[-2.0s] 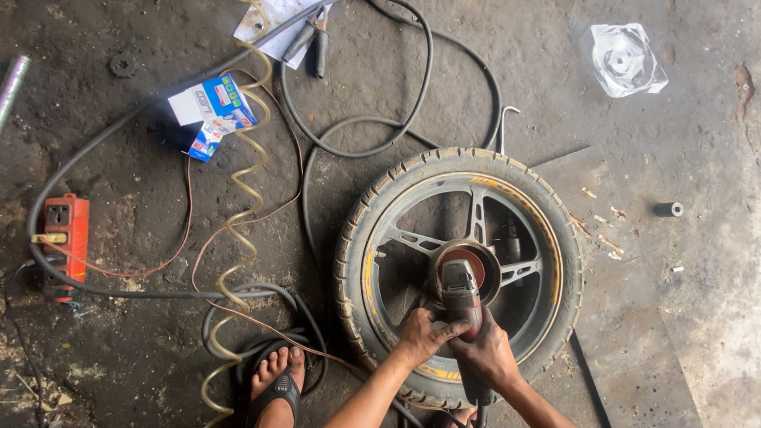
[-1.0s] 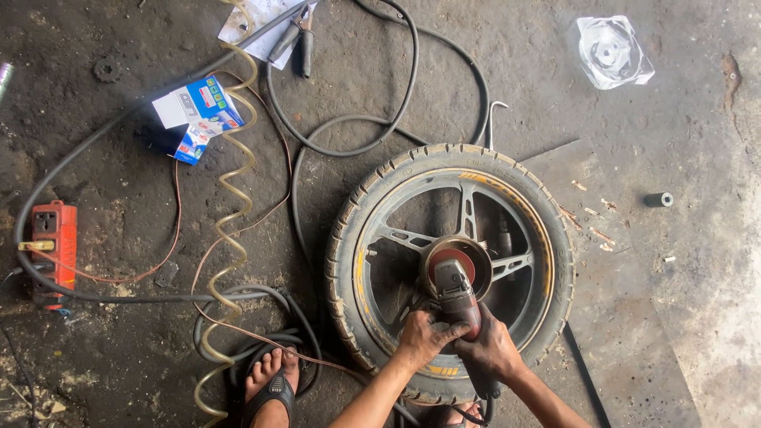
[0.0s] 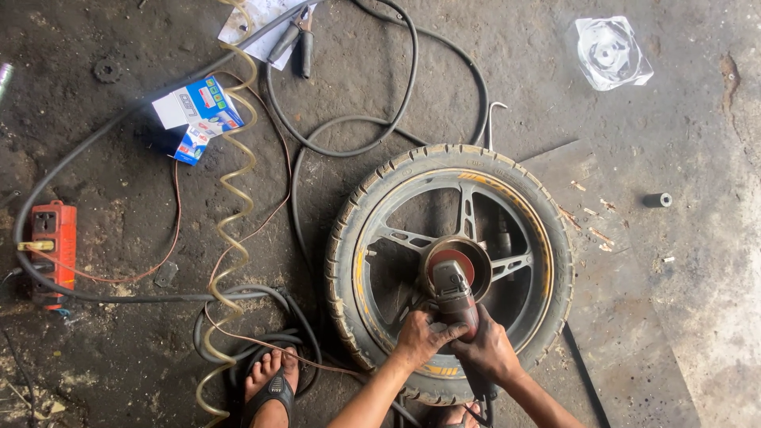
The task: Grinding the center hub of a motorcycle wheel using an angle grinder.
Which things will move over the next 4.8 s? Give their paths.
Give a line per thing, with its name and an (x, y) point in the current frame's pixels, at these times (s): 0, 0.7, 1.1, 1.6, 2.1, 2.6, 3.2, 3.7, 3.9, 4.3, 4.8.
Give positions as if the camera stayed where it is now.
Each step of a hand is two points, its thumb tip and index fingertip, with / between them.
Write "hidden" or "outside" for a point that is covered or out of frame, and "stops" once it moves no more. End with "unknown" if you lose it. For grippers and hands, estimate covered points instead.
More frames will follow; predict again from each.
red and silver angle grinder: (457, 309) (457, 309) (452, 308) (452, 307) (452, 307) (450, 307) (452, 310) (469, 320) (494, 331) (511, 338) (501, 338)
motorcycle wheel with tire and yellow rim decals: (451, 273) (451, 273) (451, 273) (451, 273) (451, 273) (451, 273) (451, 273) (451, 273) (454, 266) (447, 251) (444, 248)
left hand: (466, 334)/(454, 316) (464, 332)/(452, 314) (458, 330)/(452, 315) (457, 330)/(452, 312) (459, 332)/(451, 313) (456, 330)/(448, 313) (461, 335)/(451, 313) (419, 295)/(408, 286) (414, 259)/(399, 232) (397, 231)/(389, 207) (394, 221)/(383, 206)
right hand: (454, 342)/(463, 315) (451, 340)/(461, 309) (443, 336)/(459, 310) (442, 338)/(460, 308) (446, 340)/(459, 311) (443, 339)/(458, 309) (451, 342)/(458, 309) (454, 342)/(466, 318) (472, 345)/(488, 330) (495, 348)/(507, 334) (486, 350)/(498, 337)

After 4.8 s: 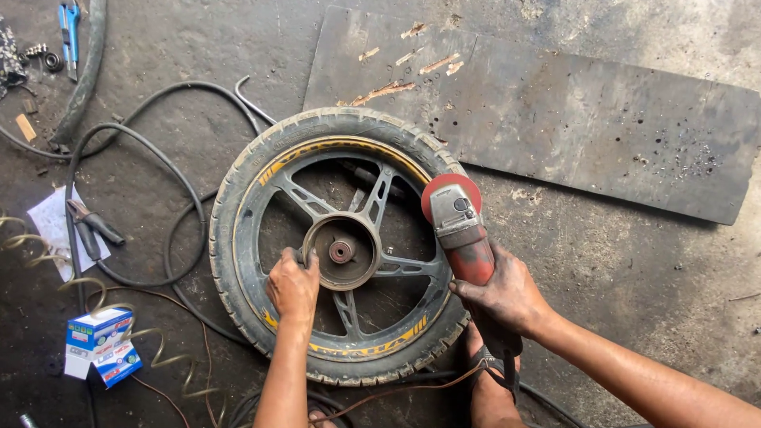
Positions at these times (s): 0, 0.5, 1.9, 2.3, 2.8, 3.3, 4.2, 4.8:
red and silver angle grinder: (470, 254) (458, 259) (442, 283) (456, 278) (438, 267) (434, 263) (402, 282) (415, 276)
motorcycle wheel with tire and yellow rim decals: (342, 248) (348, 242) (357, 253) (321, 267) (340, 226) (344, 224) (390, 252) (390, 252)
left hand: (314, 254)/(295, 255) (318, 259)/(302, 258) (371, 308)/(349, 298) (312, 324)/(290, 297) (303, 279)/(291, 243) (318, 242)/(299, 235) (401, 304)/(403, 291) (417, 302)/(421, 285)
right hand: (455, 287)/(475, 251) (447, 293)/(463, 248) (434, 324)/(440, 276) (446, 317)/(454, 259) (435, 312)/(440, 252) (430, 303)/(441, 256) (411, 319)/(418, 272) (424, 306)/(430, 264)

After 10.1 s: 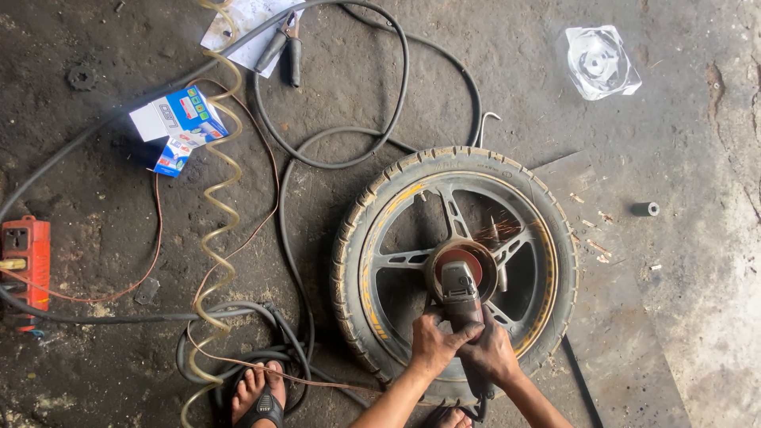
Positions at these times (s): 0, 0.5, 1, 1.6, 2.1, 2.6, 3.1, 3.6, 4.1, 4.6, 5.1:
left hand: (482, 332)/(461, 320) (482, 330)/(459, 320) (480, 335)/(460, 321) (481, 332)/(460, 320) (482, 335)/(460, 321) (483, 333)/(461, 319) (483, 334)/(460, 319) (484, 331)/(460, 324) (483, 332)/(459, 323) (477, 330)/(458, 315) (468, 326)/(451, 318)

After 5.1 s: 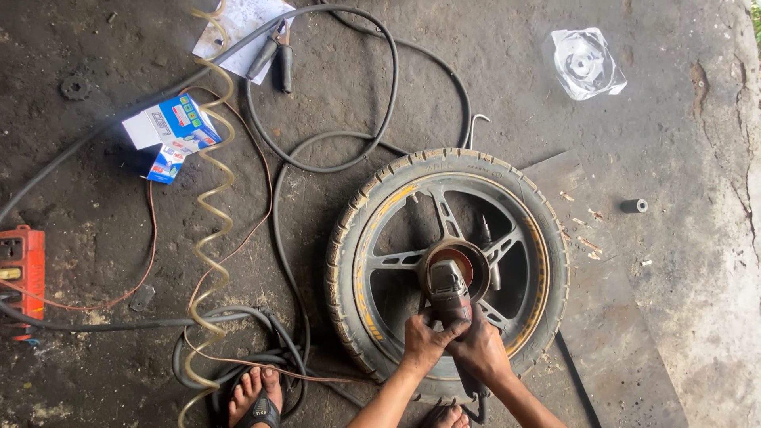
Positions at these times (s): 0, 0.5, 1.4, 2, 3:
red and silver angle grinder: (452, 309) (456, 315) (495, 356) (481, 349) (470, 357)
motorcycle wheel with tire and yellow rim decals: (448, 276) (448, 276) (449, 257) (455, 257) (427, 245)
left hand: (467, 326)/(451, 319) (444, 318)/(429, 313) (388, 222)/(382, 211) (390, 219)/(384, 212) (350, 284)/(340, 269)
right hand: (445, 338)/(465, 308) (441, 343)/(457, 311) (482, 368)/(498, 344) (473, 370)/(482, 340) (456, 376)/(470, 349)

